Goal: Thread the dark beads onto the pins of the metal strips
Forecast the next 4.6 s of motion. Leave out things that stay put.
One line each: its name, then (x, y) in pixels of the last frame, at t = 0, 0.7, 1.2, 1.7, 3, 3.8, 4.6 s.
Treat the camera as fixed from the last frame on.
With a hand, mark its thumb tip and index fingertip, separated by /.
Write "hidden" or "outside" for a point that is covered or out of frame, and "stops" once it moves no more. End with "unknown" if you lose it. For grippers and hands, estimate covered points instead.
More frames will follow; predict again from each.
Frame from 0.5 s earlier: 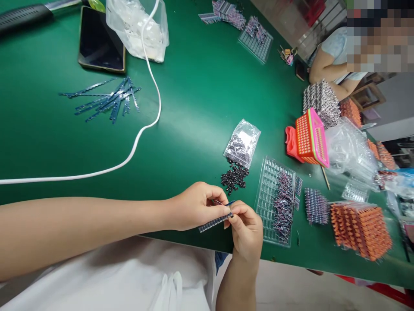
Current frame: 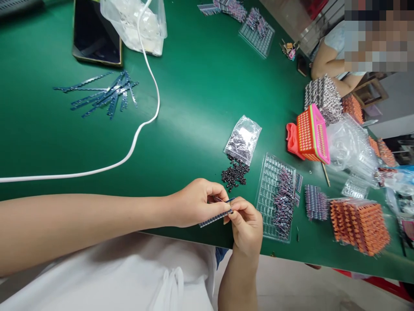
bunch of metal pin strips: (212, 219) (212, 220) (217, 217) (211, 219) (216, 220) (214, 201) (216, 193)
thin blue metal strip: (224, 202) (224, 203) (224, 206) (224, 202) (227, 204) (303, 203) hidden
left hand: (229, 209)/(223, 215) (229, 210)/(224, 217) (229, 212)/(224, 220) (230, 209)/(224, 215) (230, 215)/(227, 214) (232, 195)/(224, 194) (230, 183)/(222, 184)
right hand: (229, 212)/(229, 210) (228, 213)/(229, 211) (227, 214)/(228, 213) (228, 210)/(228, 209) (237, 210)/(234, 209) (303, 220)/(298, 216) (250, 211)/(246, 203)

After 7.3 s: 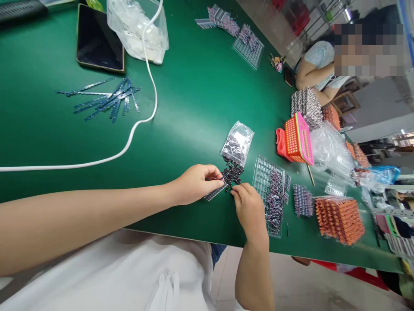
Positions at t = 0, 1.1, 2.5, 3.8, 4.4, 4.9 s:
bunch of metal pin strips: (215, 192) (228, 201) (222, 205) (216, 211) stops
left hand: (225, 183)/(221, 185) (231, 202)/(230, 203) (231, 200)/(228, 199) (229, 201)/(226, 203) stops
right hand: (235, 190)/(231, 190) (236, 200)/(238, 199) (234, 203)/(234, 203) stops

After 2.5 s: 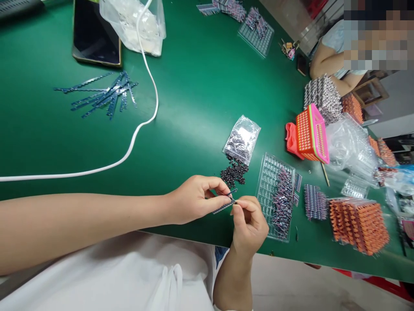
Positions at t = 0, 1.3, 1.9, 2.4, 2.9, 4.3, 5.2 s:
bunch of metal pin strips: (222, 207) (216, 214) (215, 215) (215, 212) (218, 210) (213, 214) (220, 210)
left hand: (232, 202)/(229, 201) (230, 203)/(227, 205) (229, 203)/(227, 204) (229, 202)/(226, 204) (229, 202)/(225, 207) stops

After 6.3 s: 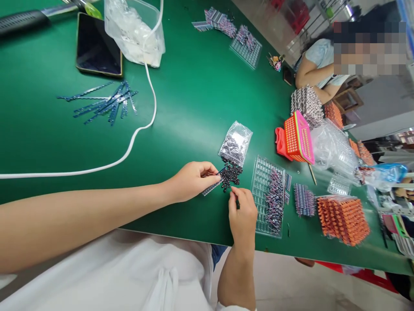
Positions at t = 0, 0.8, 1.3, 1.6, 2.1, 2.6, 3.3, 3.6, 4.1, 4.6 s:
bunch of metal pin strips: (212, 187) (212, 189) (220, 202) (222, 203) (221, 203) (220, 203) (223, 201) (219, 203) stops
left hand: (222, 178)/(216, 182) (223, 182)/(218, 183) (229, 198)/(228, 198) stops
right hand: (235, 195)/(230, 189) (231, 189)/(228, 187) (238, 196)/(235, 199) (234, 197)/(234, 197) (232, 201)/(232, 195) (232, 201)/(233, 197) (232, 200)/(234, 197) (232, 202)/(232, 202) stops

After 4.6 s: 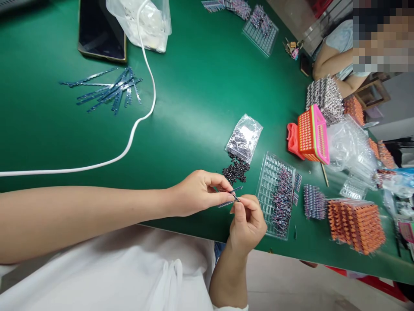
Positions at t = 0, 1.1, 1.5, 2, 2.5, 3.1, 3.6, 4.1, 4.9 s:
bunch of metal pin strips: (226, 203) (225, 203) (224, 203) (219, 209) (218, 209) (220, 210) (220, 208) (218, 209) (217, 211)
left hand: (235, 199)/(233, 199) (234, 199)/(233, 202) (234, 199)/(232, 201) (233, 200)/(230, 204) (229, 201)/(226, 205) stops

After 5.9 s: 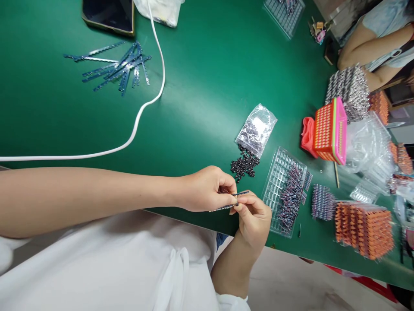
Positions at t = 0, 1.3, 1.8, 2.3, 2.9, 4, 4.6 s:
bunch of metal pin strips: (222, 207) (230, 200) (232, 193) (229, 178) (229, 177) (237, 199) (236, 197)
thin blue metal strip: (239, 194) (242, 194) (305, 200) hidden hidden hidden hidden
left hand: (236, 202)/(230, 207) (240, 197)/(235, 204) (245, 191)/(234, 192) (242, 172)/(234, 174) (240, 170)/(234, 172) (246, 195)/(245, 193) (244, 194)/(244, 194)
right hand: (236, 203)/(237, 202) (244, 202)/(243, 201) (306, 213)/(301, 210) (262, 202)/(259, 194) (248, 187)/(244, 175) (251, 192)/(249, 193) (247, 196)/(247, 191)

